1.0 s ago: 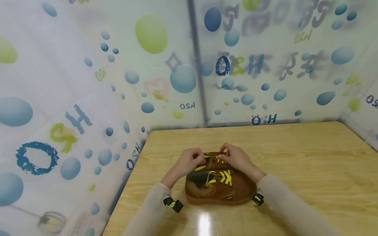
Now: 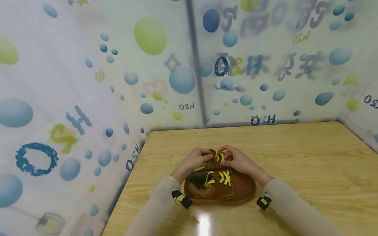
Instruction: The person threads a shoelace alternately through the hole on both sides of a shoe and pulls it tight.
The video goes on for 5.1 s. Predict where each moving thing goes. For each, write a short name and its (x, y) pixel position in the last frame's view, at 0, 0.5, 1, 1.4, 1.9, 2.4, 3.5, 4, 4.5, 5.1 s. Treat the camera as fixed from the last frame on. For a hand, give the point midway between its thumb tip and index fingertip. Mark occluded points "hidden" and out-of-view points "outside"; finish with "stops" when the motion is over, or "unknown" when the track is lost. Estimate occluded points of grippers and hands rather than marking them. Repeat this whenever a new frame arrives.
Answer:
yellow shoelace: (219, 157) (219, 156) (218, 157) (217, 157) (216, 155) (212, 152) (211, 160) (212, 158) (212, 156) (209, 162)
left hand: (211, 155) (210, 155) (209, 158) (206, 153) (204, 146) (206, 144) (206, 161) (210, 157) (210, 149) (201, 165)

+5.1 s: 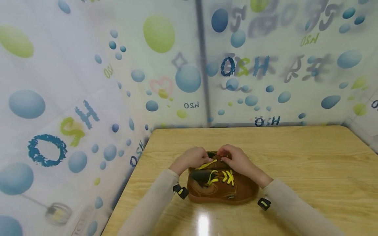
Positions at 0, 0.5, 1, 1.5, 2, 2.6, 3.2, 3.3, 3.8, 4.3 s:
yellow shoelace: (213, 161) (213, 161) (213, 154) (224, 157) (219, 153) (221, 158) (221, 159) (221, 158) (221, 159) (221, 155)
left hand: (205, 163) (202, 164) (210, 143) (217, 157) (215, 150) (209, 157) (208, 158) (208, 158) (210, 158) (213, 149)
right hand: (216, 157) (216, 157) (216, 154) (214, 155) (214, 151) (215, 151) (215, 151) (214, 151) (215, 150) (211, 145)

